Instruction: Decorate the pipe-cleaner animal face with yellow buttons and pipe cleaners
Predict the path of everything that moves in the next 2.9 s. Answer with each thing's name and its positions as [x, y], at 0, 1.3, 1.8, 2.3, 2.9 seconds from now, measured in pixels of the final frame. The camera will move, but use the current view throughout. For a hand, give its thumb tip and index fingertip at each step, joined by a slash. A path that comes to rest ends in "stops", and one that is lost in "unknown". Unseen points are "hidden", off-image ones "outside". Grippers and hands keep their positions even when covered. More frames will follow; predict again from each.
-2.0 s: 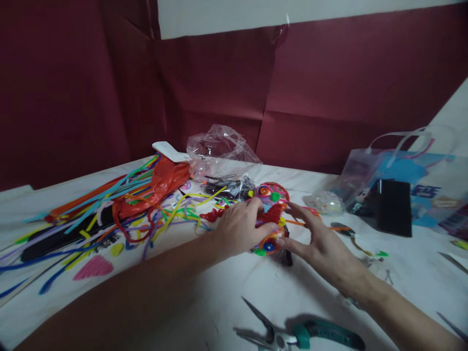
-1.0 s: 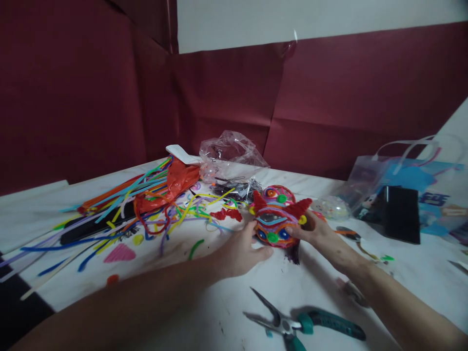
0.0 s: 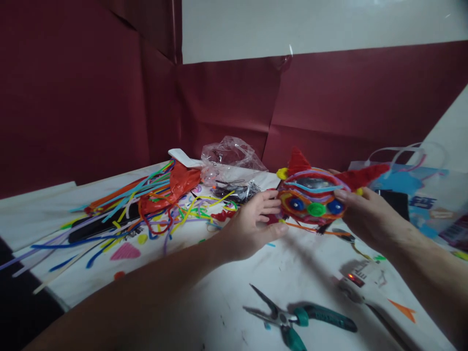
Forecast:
pipe-cleaner animal face with red ears: [314, 199] [308, 218] [311, 224] [329, 206] [343, 193]
left hand: [288, 228]/[279, 195] [291, 257]/[254, 172] [290, 260]/[278, 192] [283, 249]/[258, 181] [268, 230]/[245, 182]
right hand: [330, 187]/[318, 178] [338, 231]/[314, 198] [338, 242]/[322, 204] unknown

